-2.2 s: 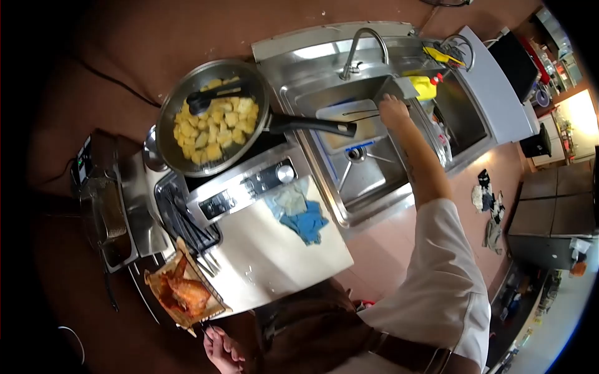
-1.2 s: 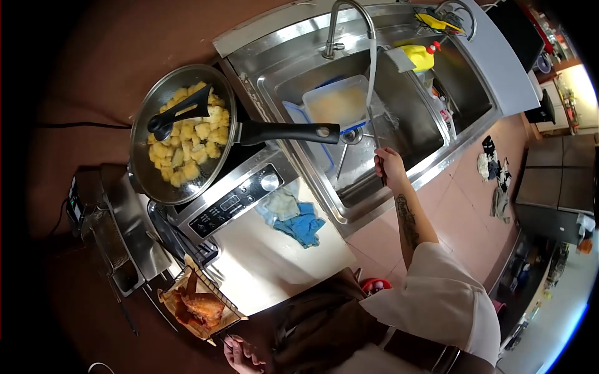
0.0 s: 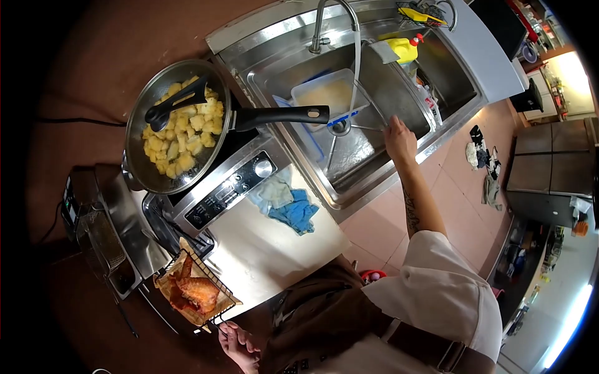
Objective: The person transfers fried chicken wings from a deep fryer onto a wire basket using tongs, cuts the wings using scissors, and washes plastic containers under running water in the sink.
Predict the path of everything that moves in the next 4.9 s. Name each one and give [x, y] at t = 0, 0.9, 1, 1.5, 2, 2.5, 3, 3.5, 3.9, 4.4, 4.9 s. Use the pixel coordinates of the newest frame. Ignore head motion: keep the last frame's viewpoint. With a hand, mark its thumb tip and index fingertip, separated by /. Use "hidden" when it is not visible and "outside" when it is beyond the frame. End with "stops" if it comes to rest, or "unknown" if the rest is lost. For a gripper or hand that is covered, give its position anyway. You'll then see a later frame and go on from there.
paper-lined wire basket with fried chicken wings: [195, 289] [195, 286] [195, 289] [188, 303] [190, 303] [182, 315] [184, 337] [182, 348] stops
long metal tongs: [373, 118] [342, 95] [332, 82] [337, 95] [343, 111] [349, 129] [277, 276] [215, 334] stops
left hand: [225, 328]/[231, 327] [224, 325]/[231, 325] [223, 326]/[231, 326] [221, 330]/[229, 330] [222, 328]/[230, 328] [216, 341]/[223, 336] [220, 358]/[225, 352] [216, 368]/[221, 362] stops
right hand: [388, 127]/[392, 125] [349, 116]/[352, 120] [334, 102]/[336, 100] [322, 52]/[328, 49] [338, 38]/[336, 32] [353, 140]/[352, 154] [307, 284]/[286, 278] [233, 348]/[216, 347] [224, 347]/[210, 345] [224, 345]/[209, 344] [228, 349]/[212, 349]

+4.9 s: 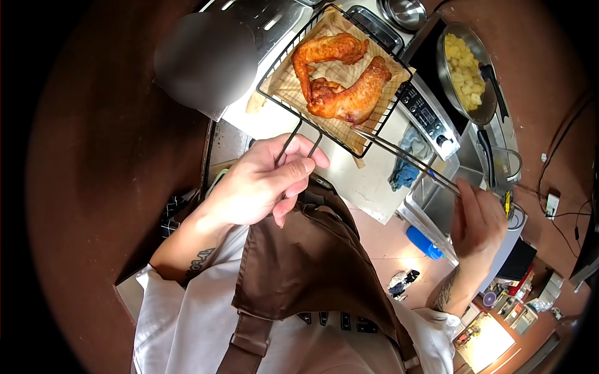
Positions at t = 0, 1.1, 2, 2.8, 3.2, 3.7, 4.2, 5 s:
paper-lined wire basket with fried chicken wings: [335, 81] [361, 90] [359, 90] [358, 86] [364, 87] [356, 86] [355, 88] [355, 82]
long metal tongs: [412, 160] [426, 224] [431, 217] [431, 205] [444, 197] [404, 159] [405, 160] [448, 200]
left hand: [312, 160]/[323, 166] [332, 163]/[339, 170] [331, 162]/[337, 170] [327, 158]/[335, 166] [332, 158]/[339, 166] [331, 163]/[334, 171] [329, 165]/[334, 172] [326, 155]/[333, 163]
right hand: [462, 199]/[463, 181] [421, 241]/[420, 244] [431, 238]/[427, 237] [430, 234]/[428, 230] [444, 232]/[446, 222] [433, 211]/[437, 195] [437, 207]/[438, 195] [452, 238]/[453, 230]

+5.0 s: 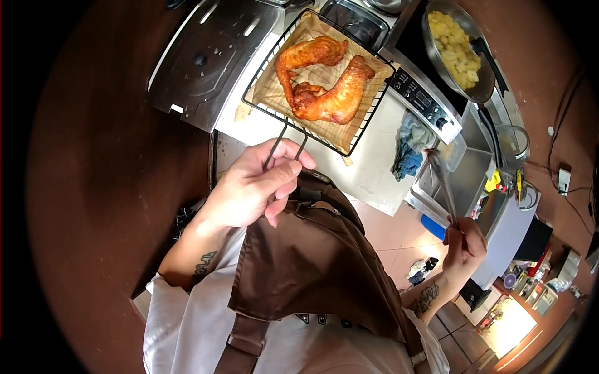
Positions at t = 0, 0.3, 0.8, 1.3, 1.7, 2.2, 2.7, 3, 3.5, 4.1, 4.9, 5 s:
paper-lined wire basket with fried chicken wings: [319, 81] [322, 81] [326, 79] [338, 82] [338, 84] [342, 95] [337, 98] [339, 100] [339, 103] [283, 104] [348, 133] [364, 142]
long metal tongs: [446, 191] [468, 195] [489, 220] [459, 222] [468, 217] [455, 221] [449, 220] [450, 216] [446, 214] [440, 212] [426, 223] [424, 230]
left hand: [297, 162]/[309, 167] [294, 158]/[306, 162] [302, 160]/[312, 162] [310, 169]/[320, 173] [302, 177]/[311, 181] [295, 190]/[303, 196] [291, 184]/[301, 189] [288, 188]/[296, 194] [285, 189]/[291, 197] [263, 158]/[259, 160] [309, 170]/[302, 173] [327, 176]/[321, 178]
right hand: [452, 231]/[453, 222] [461, 232]/[460, 224] [468, 245]/[465, 235] [446, 234]/[449, 237] [457, 231]/[453, 232] [446, 233]/[442, 232] [441, 232]/[437, 232] [441, 231]/[436, 230] [438, 228]/[436, 225] [432, 230]/[430, 226] [417, 243]/[413, 241] [415, 246]/[412, 244]

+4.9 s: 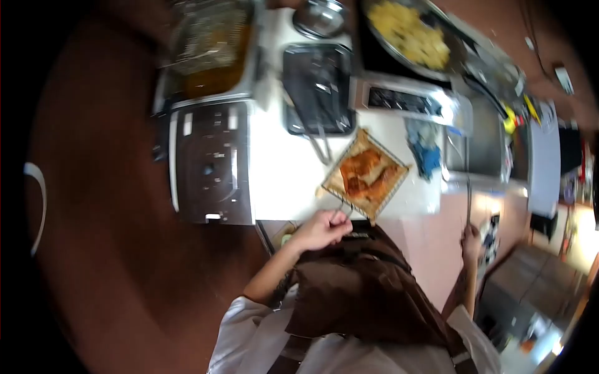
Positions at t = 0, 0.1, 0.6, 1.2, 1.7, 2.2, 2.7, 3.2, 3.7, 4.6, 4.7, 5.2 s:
paper-lined wire basket with fried chicken wings: [366, 176] [383, 174] [393, 169] stops
long metal tongs: [469, 203] [470, 210] [469, 208] [480, 202] [476, 208] [481, 176] [478, 138] [474, 114] [493, 152] [494, 149] stops
chrome faucet lever: hidden hidden hidden hidden hidden [514, 97] [492, 80] [482, 78] stops
left hand: [350, 226]/[346, 230] [366, 221]/[363, 224] [373, 209]/[366, 200] [319, 177]/[318, 175] [305, 184]/[304, 183] [317, 189]/[316, 188] [326, 259]/[324, 265] [350, 268]/[349, 273] [359, 258]/[358, 260] [367, 257]/[367, 255] stops
right hand: [468, 225]/[464, 224] [468, 229]/[465, 227] [464, 225]/[458, 221] [479, 227]/[468, 221] [479, 232]/[461, 230] [483, 204]/[485, 199] [493, 89]/[491, 85] [485, 126]/[485, 127] [494, 153]/[490, 154] stops

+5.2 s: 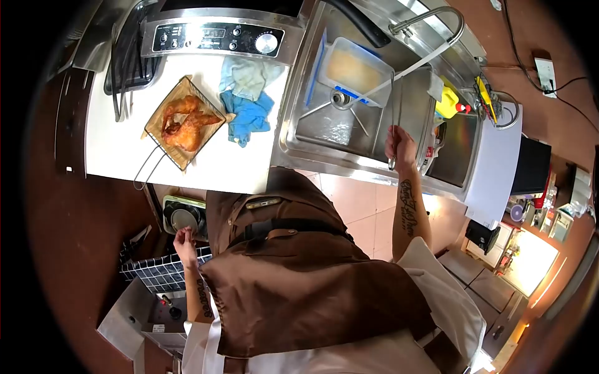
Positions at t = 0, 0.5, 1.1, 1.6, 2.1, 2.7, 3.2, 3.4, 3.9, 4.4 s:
long metal tongs: [396, 117] [399, 110] [400, 111] [397, 110] [382, 127] [361, 111] [247, 160] [231, 163] [213, 198] [177, 237]
scissors with light blue handles: hidden hidden hidden hidden hidden [228, 316] [228, 316] [228, 316] [226, 329] [179, 230]
left hand: [187, 227]/[189, 231] [191, 231]/[194, 235] [194, 228]/[196, 234] [194, 228]/[196, 228] [201, 226]/[204, 227] [205, 218]/[207, 216] [210, 253]/[210, 252] [215, 301]/[217, 306] [227, 321]/[224, 323] [223, 261]/[197, 255]
right hand: [399, 127]/[390, 129] [395, 122]/[394, 127] [399, 124]/[397, 128] [400, 126]/[398, 129] [379, 137]/[377, 141] [382, 139]/[383, 138] [278, 156]/[268, 145] [258, 157]/[245, 146] [246, 205]/[232, 195] [210, 267]/[193, 248]

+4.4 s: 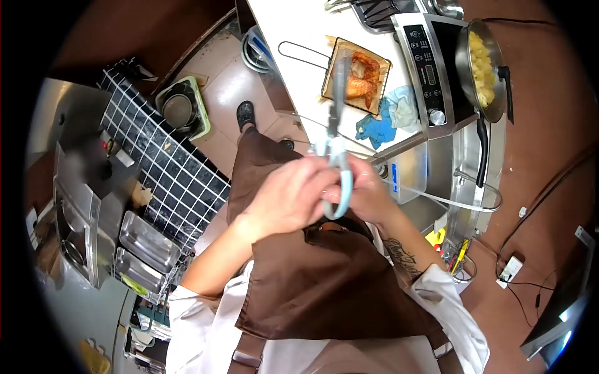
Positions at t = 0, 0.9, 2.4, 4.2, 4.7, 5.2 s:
long metal tongs: [323, 136] [301, 127] [303, 124] stops
scissors with light blue handles: [334, 136] [366, 84] [365, 81] [369, 85] [366, 81] [360, 75]
left hand: [327, 198]/[339, 173] [239, 155]/[235, 146] [234, 154]/[232, 145] [240, 155]/[238, 147] stops
right hand: [324, 191]/[316, 159] [384, 90]/[412, 88] [387, 83]/[406, 78] [396, 95]/[403, 83] [396, 93]/[406, 80] [385, 79]/[402, 73]

